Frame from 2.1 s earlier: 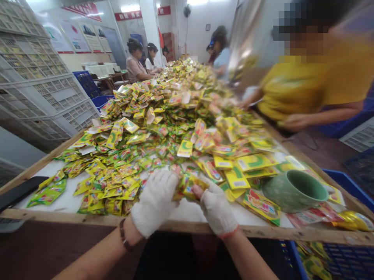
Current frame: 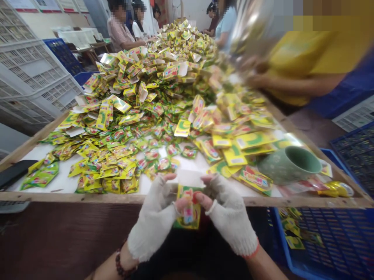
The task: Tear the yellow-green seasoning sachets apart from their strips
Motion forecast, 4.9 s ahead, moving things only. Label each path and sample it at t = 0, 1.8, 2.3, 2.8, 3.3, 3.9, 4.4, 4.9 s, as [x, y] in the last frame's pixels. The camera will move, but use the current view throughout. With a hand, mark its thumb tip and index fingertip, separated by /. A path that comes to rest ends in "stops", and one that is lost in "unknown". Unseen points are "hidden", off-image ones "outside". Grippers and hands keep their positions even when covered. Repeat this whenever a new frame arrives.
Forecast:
bunch of small yellow-green sachets: hidden hidden [184, 150] [185, 154] [186, 152] [179, 158] [175, 156] [191, 140]
left hand: [186, 197]/[177, 180] [176, 186]/[179, 183] [174, 148]/[173, 143] [162, 162]/[159, 162] [173, 175]/[174, 175] [169, 158]/[168, 163] [173, 161]/[169, 167] [171, 121]/[177, 123]

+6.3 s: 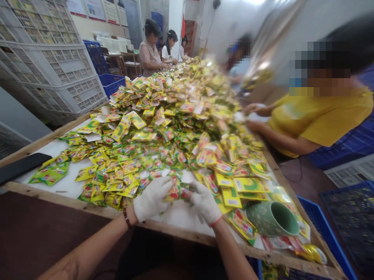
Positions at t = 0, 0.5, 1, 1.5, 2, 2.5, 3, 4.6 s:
yellow-green carton packet: [173, 190] [177, 197] [179, 209] [181, 208] [179, 210] [183, 211] stops
bunch of small yellow-green sachets: hidden hidden hidden hidden hidden hidden [173, 190] [217, 186]
left hand: [166, 198]/[176, 183] [176, 199]/[180, 189] [174, 199]/[176, 191] [179, 195]/[182, 185] [179, 191]/[176, 196] [169, 197]/[169, 194] [167, 182]/[168, 189] [206, 167]/[203, 153]
right hand: [184, 190]/[183, 189] [184, 199]/[179, 196] [189, 202]/[188, 199] [190, 195]/[190, 193] [186, 193]/[184, 197] [189, 197]/[186, 198] [177, 189]/[174, 186] [221, 182]/[221, 178]

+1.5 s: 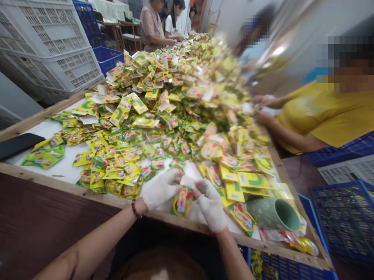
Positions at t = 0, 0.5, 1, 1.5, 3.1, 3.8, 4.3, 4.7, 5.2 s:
yellow-green carton packet: hidden hidden hidden hidden [214, 147] [188, 181] [183, 178] [175, 186] [167, 197]
bunch of small yellow-green sachets: hidden hidden hidden [176, 181] [223, 181] [202, 181] [193, 177] hidden hidden
left hand: [183, 187]/[185, 177] [183, 184]/[180, 189] [171, 188]/[171, 185] [170, 173]/[171, 180] [211, 160]/[209, 145] [184, 185]/[188, 176] [180, 180]/[184, 170] [173, 183]/[175, 174] [167, 186]/[167, 186]
right hand: [194, 188]/[193, 185] [191, 186]/[187, 190] [193, 189]/[189, 190] [181, 181]/[177, 177] [228, 178]/[226, 173] [206, 179]/[201, 180] [195, 180]/[189, 176] [182, 185]/[177, 188] [177, 188]/[173, 187]

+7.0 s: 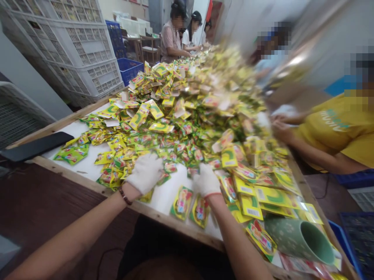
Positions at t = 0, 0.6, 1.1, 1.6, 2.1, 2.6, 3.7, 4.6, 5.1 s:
yellow-green carton packet: hidden hidden hidden hidden [227, 157] [196, 180] [204, 186] [199, 210] [199, 210]
bunch of small yellow-green sachets: [193, 172] [195, 176] [195, 178] [227, 180] [249, 192] hidden [215, 185] hidden hidden
left hand: [161, 168]/[158, 167] [149, 151]/[148, 156] [197, 177]/[194, 173] [220, 166]/[218, 166] [223, 156]/[226, 155] [193, 187]/[198, 172] [201, 192]/[209, 178] [203, 200]/[200, 196] [200, 200]/[201, 195]
right hand: [194, 171]/[196, 170] [197, 174]/[198, 177] [200, 174]/[203, 179] [227, 178]/[223, 174] [250, 189]/[245, 181] unknown

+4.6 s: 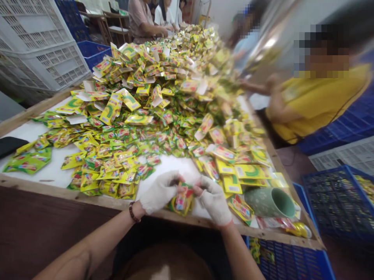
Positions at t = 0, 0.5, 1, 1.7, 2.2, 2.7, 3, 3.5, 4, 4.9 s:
bunch of small yellow-green sachets: hidden hidden hidden hidden hidden [172, 170] [180, 171] [173, 171] [186, 171] [231, 180]
left hand: [185, 188]/[183, 184] [183, 188]/[183, 184] [182, 183]/[181, 190] [177, 192]/[181, 188] [159, 164]/[160, 163] [162, 166]/[163, 168] [128, 156]/[129, 153] [152, 157]/[149, 162] [183, 170]/[180, 170] [221, 159]/[233, 144]
right hand: [193, 185]/[195, 188] [192, 188]/[188, 185] [190, 185]/[186, 188] [190, 197]/[188, 188] [188, 181]/[187, 177] [176, 172]/[170, 162] [181, 170]/[178, 167] [172, 174]/[169, 165] unknown

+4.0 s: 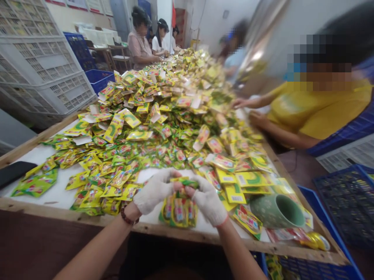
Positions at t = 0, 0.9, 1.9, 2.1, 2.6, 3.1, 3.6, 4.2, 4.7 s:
yellow-green carton packet: hidden [228, 161] [182, 182] [184, 193] [189, 196] [193, 197] [192, 195] [195, 202] [196, 204]
bunch of small yellow-green sachets: [186, 183] [232, 190] [218, 192] [210, 193] [204, 193] [201, 194] hidden hidden hidden
left hand: [183, 182]/[180, 182] [222, 168]/[232, 152] [185, 197]/[185, 181] [176, 196]/[185, 184] [187, 202]/[191, 187] [187, 200]/[193, 185] [189, 191]/[190, 174] [197, 195]/[193, 182] [205, 212]/[205, 214]

